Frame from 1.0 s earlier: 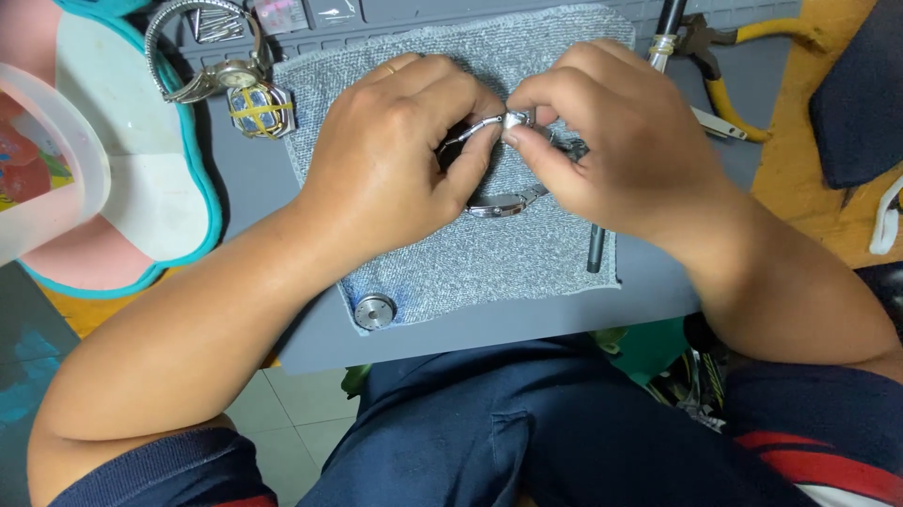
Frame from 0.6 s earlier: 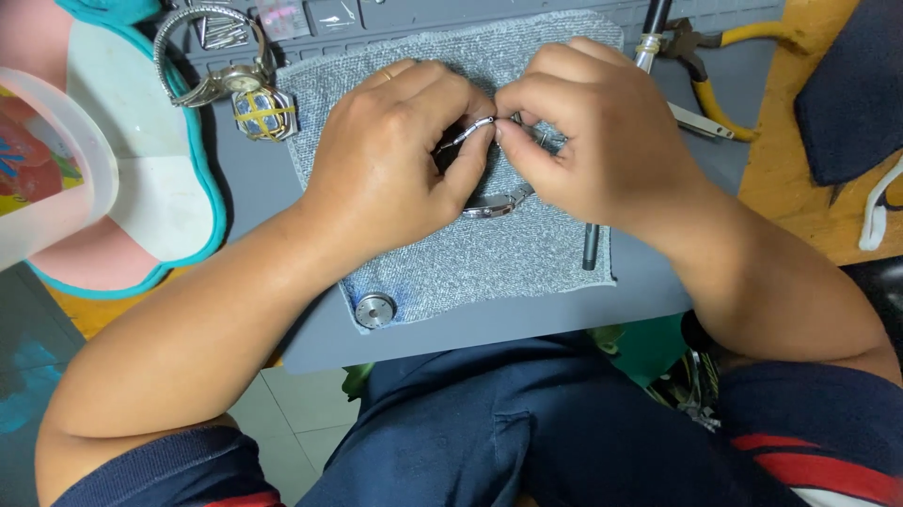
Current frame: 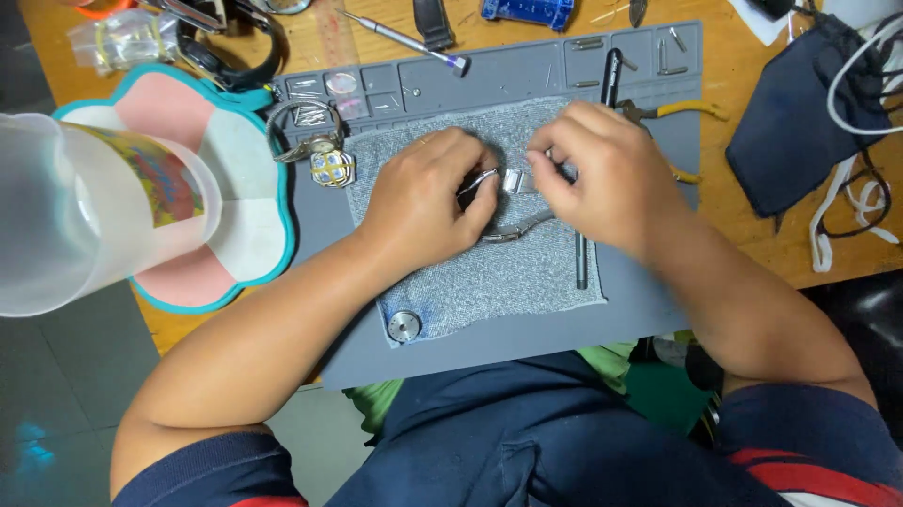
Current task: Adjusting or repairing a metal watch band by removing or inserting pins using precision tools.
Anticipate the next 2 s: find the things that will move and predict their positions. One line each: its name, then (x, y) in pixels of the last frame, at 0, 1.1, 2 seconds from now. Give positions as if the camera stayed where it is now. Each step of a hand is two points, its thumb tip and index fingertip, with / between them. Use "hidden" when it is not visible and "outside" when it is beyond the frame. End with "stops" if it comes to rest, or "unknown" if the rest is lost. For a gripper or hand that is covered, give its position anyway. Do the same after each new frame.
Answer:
tiny metal watch band pin: (532, 152) hidden (553, 81)
right hand: (538, 151)/(539, 154) (559, 76)/(589, 102) (887, 40)/(875, 56)

